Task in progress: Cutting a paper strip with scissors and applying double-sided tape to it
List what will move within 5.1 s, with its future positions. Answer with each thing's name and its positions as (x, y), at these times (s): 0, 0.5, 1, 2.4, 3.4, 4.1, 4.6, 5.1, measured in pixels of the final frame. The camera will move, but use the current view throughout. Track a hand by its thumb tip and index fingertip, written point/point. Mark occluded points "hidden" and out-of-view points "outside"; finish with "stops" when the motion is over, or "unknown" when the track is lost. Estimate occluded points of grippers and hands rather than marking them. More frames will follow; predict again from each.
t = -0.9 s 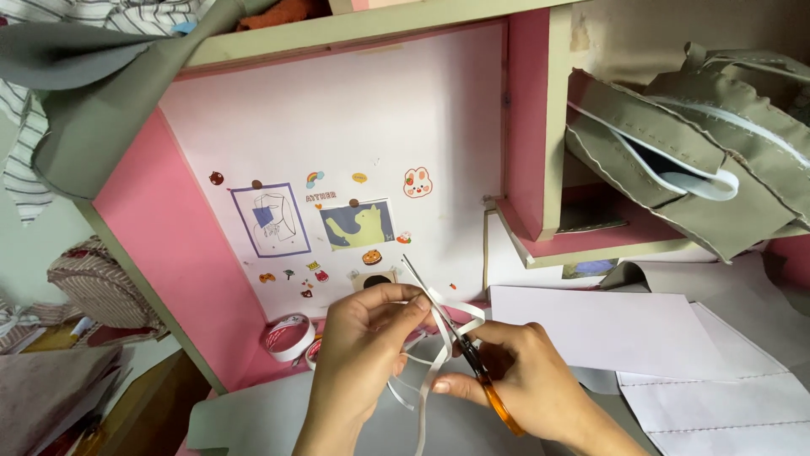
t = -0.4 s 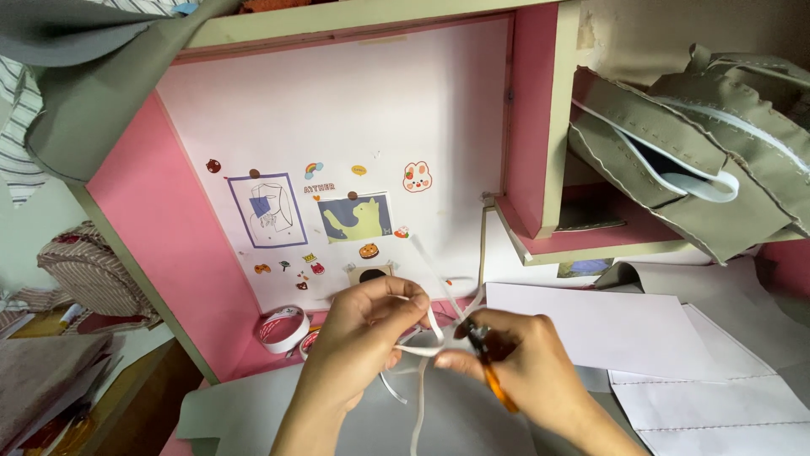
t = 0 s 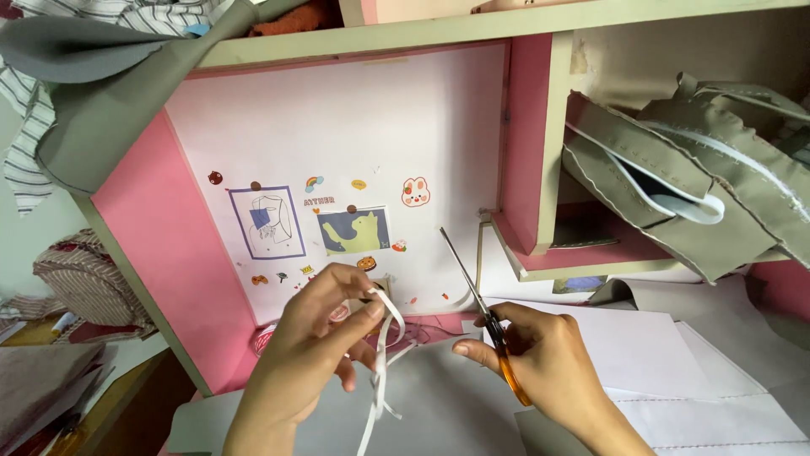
orange-handled scissors: (492, 324) (515, 309) (456, 377) hidden (459, 397) stops
curly white tape strip: (382, 355) (372, 378) (308, 357) outside outside outside outside outside
white tape backing strip: hidden hidden hidden outside outside (799, 440) outside outside
left hand: (380, 304)/(368, 300) (351, 331)/(350, 332) (275, 297)/(281, 307) outside/(489, 449) outside outside outside outside
right hand: (458, 348)/(513, 354) (490, 329)/(489, 304) (453, 413)/(467, 365) outside outside outside outside outside

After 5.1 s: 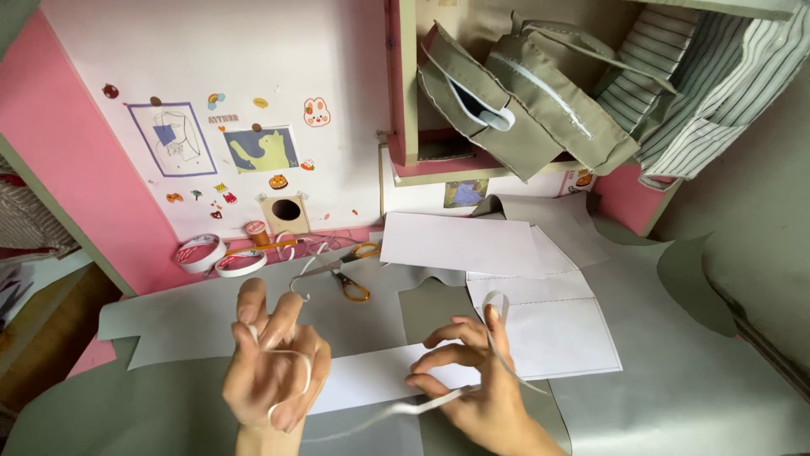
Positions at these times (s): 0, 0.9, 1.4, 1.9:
curly white tape strip: (294, 395) (280, 371) (300, 354) (270, 320)
white tape backing strip: (495, 339) (541, 354) (553, 342) (532, 332)
left hand: (243, 329)/(253, 329) (233, 317)/(237, 317) (211, 297)/(212, 305) (216, 295)/(219, 304)
right hand: (409, 380)/(488, 310) (430, 419)/(474, 312) (453, 412)/(524, 299) (434, 389)/(491, 287)

